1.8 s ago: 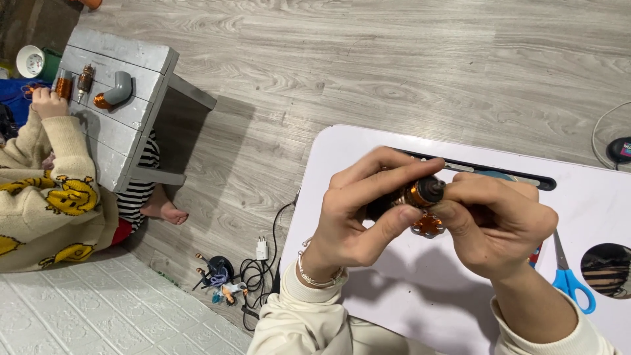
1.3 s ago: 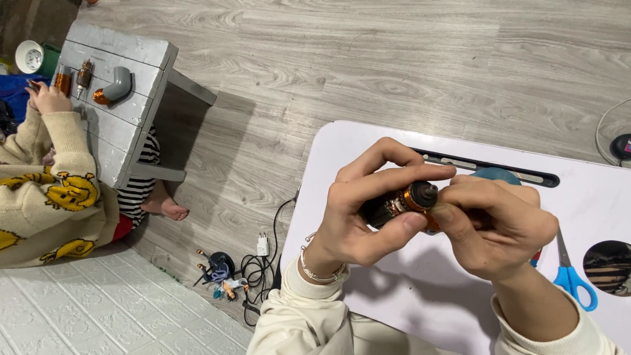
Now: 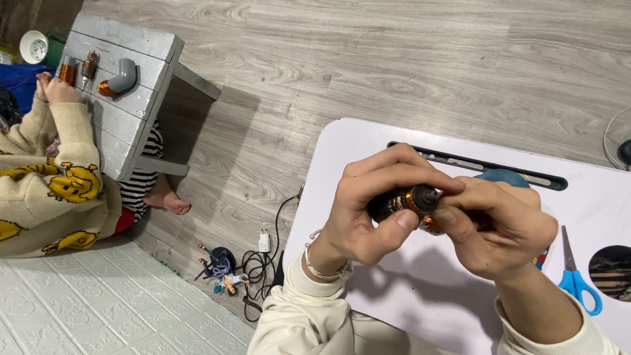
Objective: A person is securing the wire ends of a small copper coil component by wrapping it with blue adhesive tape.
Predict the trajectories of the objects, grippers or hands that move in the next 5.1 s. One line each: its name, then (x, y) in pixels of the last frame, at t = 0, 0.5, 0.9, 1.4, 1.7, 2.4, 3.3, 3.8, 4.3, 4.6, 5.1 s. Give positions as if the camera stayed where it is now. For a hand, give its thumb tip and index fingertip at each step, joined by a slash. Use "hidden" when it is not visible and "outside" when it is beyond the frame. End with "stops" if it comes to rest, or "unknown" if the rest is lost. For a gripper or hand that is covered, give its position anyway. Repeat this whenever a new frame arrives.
dark motor armature with copper winding: (404, 203) (404, 205) (413, 198) (417, 186) (411, 189) (397, 192) (369, 172) (398, 181) (409, 191) stops
left hand: (414, 225)/(450, 187) (415, 231)/(448, 189) (425, 224)/(456, 159) (426, 206)/(457, 153) (418, 210)/(447, 170) (422, 212)/(437, 162) (387, 175)/(399, 140) (415, 188)/(432, 155) (409, 193)/(451, 156) (413, 204)/(447, 173) (418, 208)/(449, 175)
right hand: (436, 214)/(443, 203) (435, 212)/(445, 201) (449, 200)/(455, 201) (449, 194)/(454, 192) (439, 199)/(446, 198) (446, 201)/(448, 209) (434, 180)/(424, 166) (427, 193)/(435, 192) (436, 197)/(443, 196) (435, 201)/(442, 194) (440, 202)/(447, 195)

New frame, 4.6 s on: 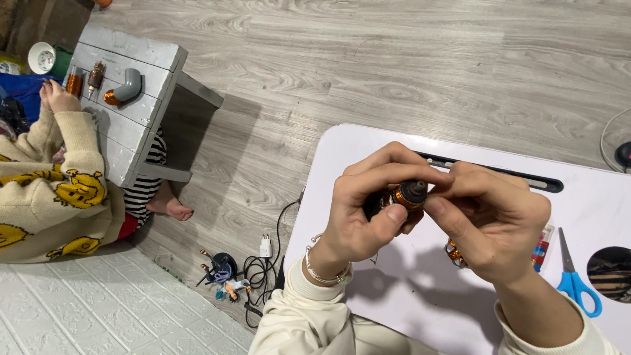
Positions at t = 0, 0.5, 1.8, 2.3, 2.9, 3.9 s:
dark motor armature with copper winding: (398, 197) (400, 200) (403, 197) (420, 193) (402, 197) (416, 188)
left hand: (405, 208)/(439, 179) (410, 212)/(441, 181) (411, 224)/(447, 174) (426, 210)/(446, 166) (410, 208)/(437, 181) (433, 209)/(442, 153)
right hand: (429, 206)/(435, 199) (434, 207)/(440, 200) (437, 199)/(446, 191) (447, 203)/(457, 196) (433, 204)/(447, 203) (450, 194)/(463, 190)

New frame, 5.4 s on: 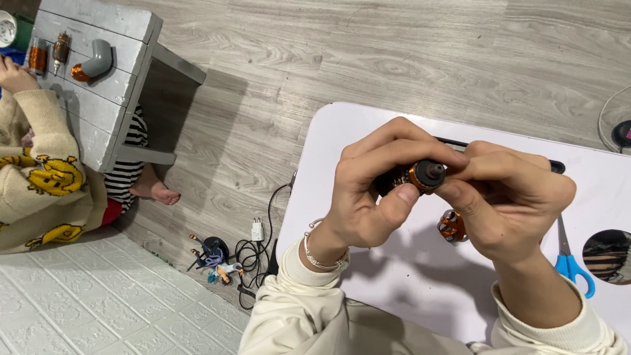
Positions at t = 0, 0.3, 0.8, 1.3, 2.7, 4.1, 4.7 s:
dark motor armature with copper winding: (412, 177) (416, 176) (416, 177) (422, 174) (428, 166) (405, 172) (417, 155)
gray spool wound with copper wire: (454, 226) (454, 226) (451, 223) (451, 222) (444, 218) (439, 213) (445, 207)
left hand: (418, 193)/(454, 163) (426, 193)/(459, 152) (422, 194)/(466, 133) (421, 179)/(463, 144) (433, 170)/(457, 132) (413, 183)/(446, 157) (427, 162)/(456, 117)
right hand: (438, 190)/(449, 180) (445, 189)/(457, 178) (445, 191)/(456, 185) (451, 187)/(458, 183) (462, 174)/(467, 172) (432, 187)/(443, 183) (445, 165)/(453, 163)

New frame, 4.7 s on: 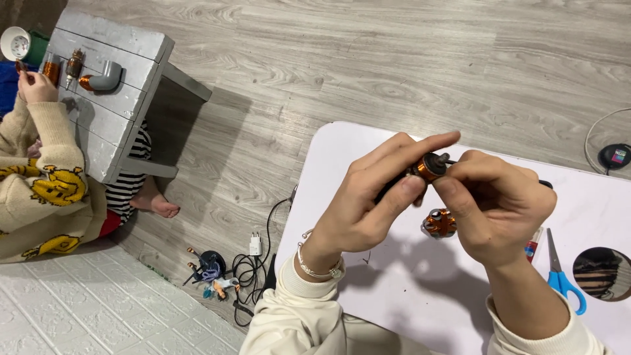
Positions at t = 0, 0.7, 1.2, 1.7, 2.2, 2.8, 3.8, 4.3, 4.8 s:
dark motor armature with copper winding: (414, 174) (401, 185) (400, 189) (401, 188) (411, 187) (410, 176) (416, 177) (408, 189) (412, 180)
gray spool wound with copper wire: (440, 223) (430, 226) (430, 226) (430, 226) (439, 226) (432, 223) (434, 224) (443, 238) (452, 254)
left hand: (423, 180)/(450, 140) (411, 204)/(442, 171) (414, 207)/(441, 175) (416, 205)/(442, 169) (427, 206)/(446, 145) (413, 183)/(442, 145) (427, 189)/(438, 148) (419, 212)/(445, 150) (426, 192)/(436, 152)
right hand: (440, 183)/(447, 182) (427, 196)/(436, 193) (425, 199)/(434, 192) (428, 197)/(437, 193) (438, 192)/(446, 189) (437, 183)/(445, 183) (442, 186)/(451, 189) stops

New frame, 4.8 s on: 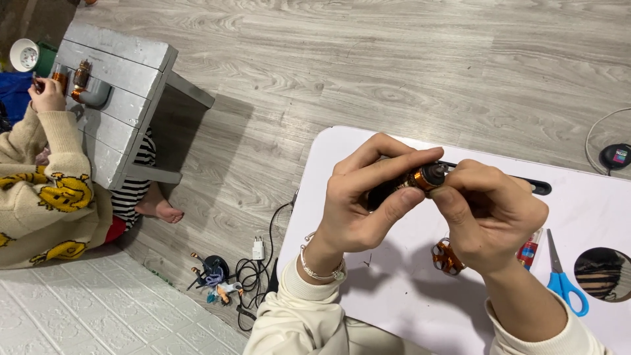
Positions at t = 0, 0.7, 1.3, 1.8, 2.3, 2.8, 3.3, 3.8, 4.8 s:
dark motor armature with copper winding: (409, 183) (400, 191) (409, 183) (407, 190) (408, 190) (416, 191) (411, 192) (419, 190) (401, 197)
gray spool wound with copper wire: (449, 256) (445, 256) (450, 253) (444, 239) (442, 239) (442, 235) (440, 231) (442, 231) (430, 226)
left hand: (423, 195)/(432, 156) (400, 210)/(424, 181) (422, 194)/(432, 158) (425, 207)/(430, 163) (420, 210)/(428, 165) (413, 195)/(431, 165) (422, 218)/(439, 166) (416, 197)/(436, 161) (411, 217)/(430, 178)
right hand: (436, 191)/(445, 192) (422, 203)/(431, 196) (436, 191)/(445, 192) (432, 195)/(442, 196) (434, 199)/(444, 198) (435, 199)/(445, 195) (435, 199)/(445, 198) (440, 198)/(452, 195) (429, 205)/(441, 201)

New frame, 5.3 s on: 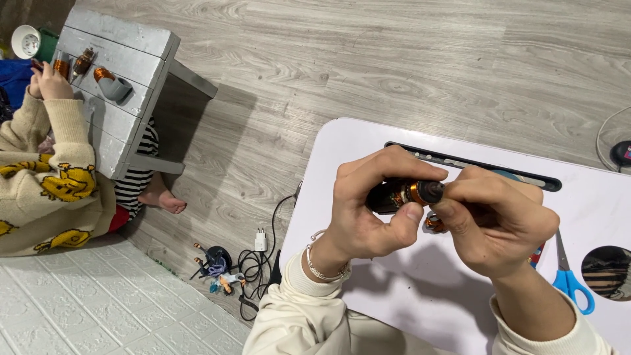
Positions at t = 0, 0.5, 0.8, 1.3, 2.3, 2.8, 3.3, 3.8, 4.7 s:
gray spool wound with copper wire: (437, 221) (437, 221) (437, 221) (437, 221) (439, 231) (454, 248) stops
left hand: (418, 213)/(433, 175) (416, 210)/(432, 171) (413, 209)/(437, 170) (415, 207)/(434, 176) (406, 196)/(431, 176) (418, 208)/(450, 167) (413, 216)/(446, 178) (415, 218)/(444, 182) (419, 206)/(448, 164)
right hand: (433, 206)/(444, 200) (428, 201)/(440, 198) (436, 201)/(447, 195) (437, 205)/(446, 198) (434, 203)/(445, 197) (443, 199)/(452, 195) (434, 201)/(444, 193) (436, 205)/(445, 199) (443, 194)/(452, 194)

